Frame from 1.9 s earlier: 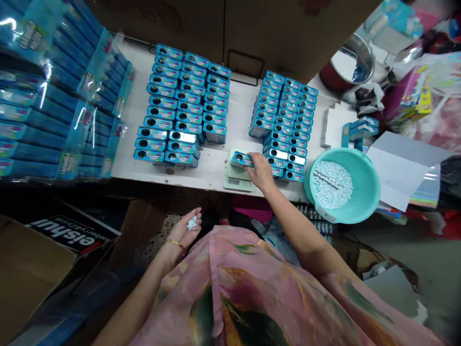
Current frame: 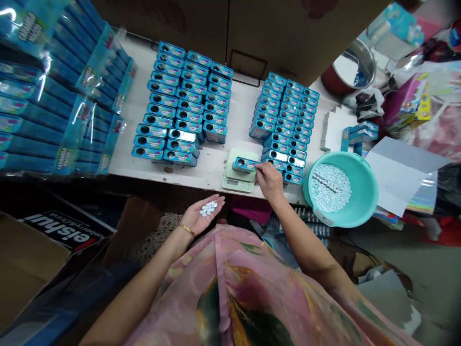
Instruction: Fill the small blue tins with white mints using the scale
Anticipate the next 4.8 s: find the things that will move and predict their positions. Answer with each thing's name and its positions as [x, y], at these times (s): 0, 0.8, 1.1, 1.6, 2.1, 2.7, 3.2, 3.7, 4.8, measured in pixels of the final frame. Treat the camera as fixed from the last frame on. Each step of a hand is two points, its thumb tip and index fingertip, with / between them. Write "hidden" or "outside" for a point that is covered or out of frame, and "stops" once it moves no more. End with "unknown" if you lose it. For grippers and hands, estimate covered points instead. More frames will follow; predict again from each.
small blue tin: [246, 165] [243, 165] [217, 148] [210, 142] stops
handful of white mints: [209, 209] [190, 219] [182, 220] hidden hidden hidden hidden hidden [211, 206]
left hand: [209, 201]/[217, 195] [190, 212]/[196, 204] [185, 206]/[187, 209] [217, 189]/[218, 183] [223, 192]/[223, 182] [220, 187]/[224, 183] [220, 187]/[223, 183] [220, 187]/[223, 183] [217, 201]/[220, 197]
right hand: [258, 170]/[252, 168] [247, 170]/[247, 157] [221, 153]/[219, 140] [236, 169]/[246, 155] [228, 214]/[226, 196] [227, 195]/[233, 183] [221, 204]/[217, 190] [223, 198]/[220, 185] [265, 202]/[263, 196]

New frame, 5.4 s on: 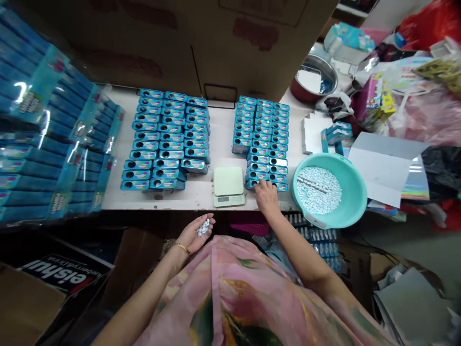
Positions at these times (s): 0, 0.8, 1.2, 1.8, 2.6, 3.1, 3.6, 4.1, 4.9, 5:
small blue tin: [256, 184] [228, 181] [227, 180] [227, 180] [227, 180] [227, 180] [202, 178] [191, 174] stops
small blue tin: [241, 146] [241, 146] [241, 146] [241, 146] [241, 146] [241, 146] [241, 146] [241, 147] [226, 182] [226, 181]
handful of white mints: [204, 228] [189, 220] [184, 225] [185, 226] [202, 233] [203, 234] [182, 231] [177, 230] [187, 227] [189, 227]
left hand: [208, 219]/[211, 215] [189, 212]/[196, 207] [186, 219]/[191, 211] [187, 219]/[191, 212] [209, 225]/[213, 214] [211, 226]/[216, 217] [187, 224]/[188, 216] [181, 223]/[183, 215] [191, 221]/[193, 214] [193, 221]/[196, 214]
right hand: [256, 190]/[254, 187] [225, 192]/[221, 187] [249, 206]/[244, 206] [300, 193]/[297, 192] [208, 228]/[203, 224] [211, 227]/[207, 224] [206, 183]/[204, 172] [238, 149]/[236, 144] [229, 182]/[227, 175] [228, 190]/[226, 185]

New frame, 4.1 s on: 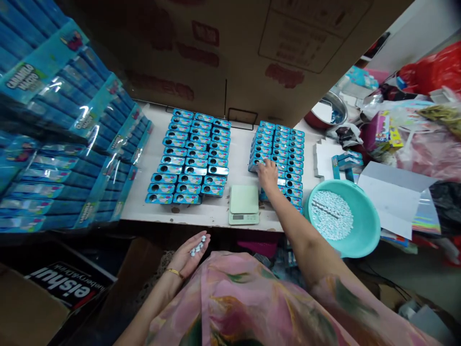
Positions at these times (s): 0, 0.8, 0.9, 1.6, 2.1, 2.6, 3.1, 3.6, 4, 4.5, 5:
small blue tin: [259, 166] [246, 201] [247, 201] [247, 201] [247, 200] [238, 206] [245, 203] stops
handful of white mints: [198, 247] [208, 245] [210, 245] [222, 256] [215, 236] [217, 224] [220, 213] [218, 238] [215, 251] [215, 256] hidden
left hand: [202, 240]/[204, 232] [211, 239]/[214, 231] [213, 239]/[217, 232] [232, 249]/[235, 237] [216, 228]/[220, 224] [222, 203]/[230, 202] [219, 203]/[222, 202] [220, 227]/[223, 225] [221, 237]/[221, 240] [222, 243]/[221, 244] [226, 243]/[224, 245]
right hand: [258, 169]/[257, 165] [252, 203]/[250, 195] [252, 211]/[249, 206] [229, 253]/[230, 250] [253, 204]/[253, 192] [231, 226]/[221, 221] [250, 207]/[248, 198] [239, 232]/[234, 224] [221, 249]/[219, 246] [219, 261]/[219, 257] [220, 262]/[216, 265]

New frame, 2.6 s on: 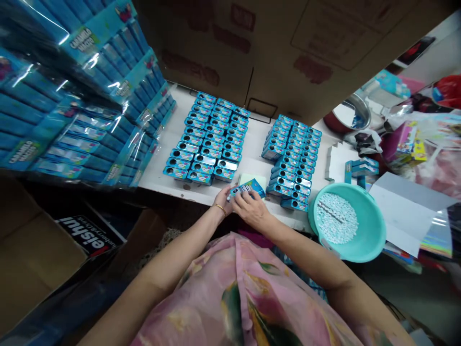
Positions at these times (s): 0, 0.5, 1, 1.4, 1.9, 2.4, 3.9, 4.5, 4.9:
small blue tin: [247, 189] [253, 189] [255, 189] [255, 189] [255, 189] [255, 189] [255, 189] [250, 194] [256, 193]
handful of white mints: [224, 204] [228, 194] [224, 217] [219, 228] [218, 232] hidden hidden hidden hidden
left hand: [231, 186]/[239, 186] [228, 186]/[231, 185] [226, 208]/[230, 206] [225, 217]/[226, 219] [226, 222]/[226, 223] [229, 223]/[229, 224] [317, 202]/[324, 208] [228, 188]/[237, 187] unknown
right hand: [238, 205]/[230, 200] [258, 193]/[257, 185] [244, 214]/[240, 206] [224, 228]/[223, 225] [221, 237]/[222, 234] [222, 238]/[218, 240] [284, 232]/[279, 229] [249, 203]/[241, 195] [250, 207]/[241, 200]

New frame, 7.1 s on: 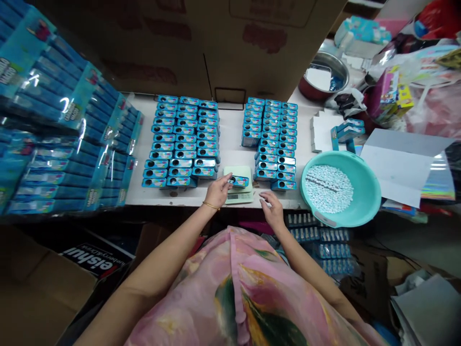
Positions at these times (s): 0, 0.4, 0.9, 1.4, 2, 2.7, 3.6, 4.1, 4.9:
small blue tin: [238, 181] [238, 181] [238, 181] [201, 184] stops
small blue tin: [266, 175] [266, 175] [266, 175] [266, 175] [264, 175] [239, 182] [240, 183] [235, 166] [226, 113]
few white mints: hidden hidden hidden hidden hidden [201, 218] [200, 219] [193, 219] [177, 230]
left hand: [230, 183]/[235, 176] [211, 184]/[211, 181] [193, 219]/[192, 213] [199, 210]/[199, 205] [208, 212]/[208, 206] [203, 214]/[205, 209] [201, 215]/[203, 209] [193, 215]/[195, 208] [178, 225]/[179, 218]
right hand: [263, 201]/[258, 196] [265, 201]/[261, 197] [250, 192]/[253, 178] [207, 190]/[203, 179] [265, 178]/[261, 179] [261, 188]/[257, 183] [246, 189]/[249, 174] [237, 168]/[233, 159] [248, 136]/[248, 132]

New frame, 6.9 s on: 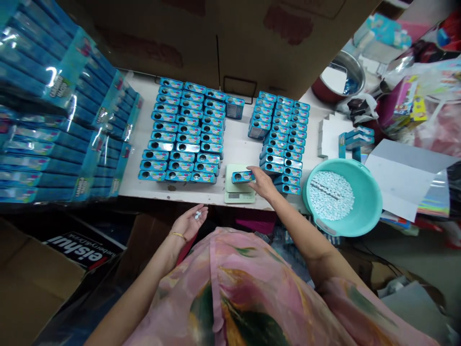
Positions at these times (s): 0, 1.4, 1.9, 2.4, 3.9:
few white mints: [197, 215] [198, 209] [197, 217] [195, 217] [207, 224]
left hand: [198, 209]/[201, 205] [199, 203]/[201, 199] [198, 209]/[200, 207] [196, 211]/[198, 206] [211, 218]/[214, 210]
right hand: [248, 182]/[246, 169] [254, 187]/[255, 173] [262, 185]/[260, 180] [248, 185]/[250, 170] [254, 200]/[249, 197]

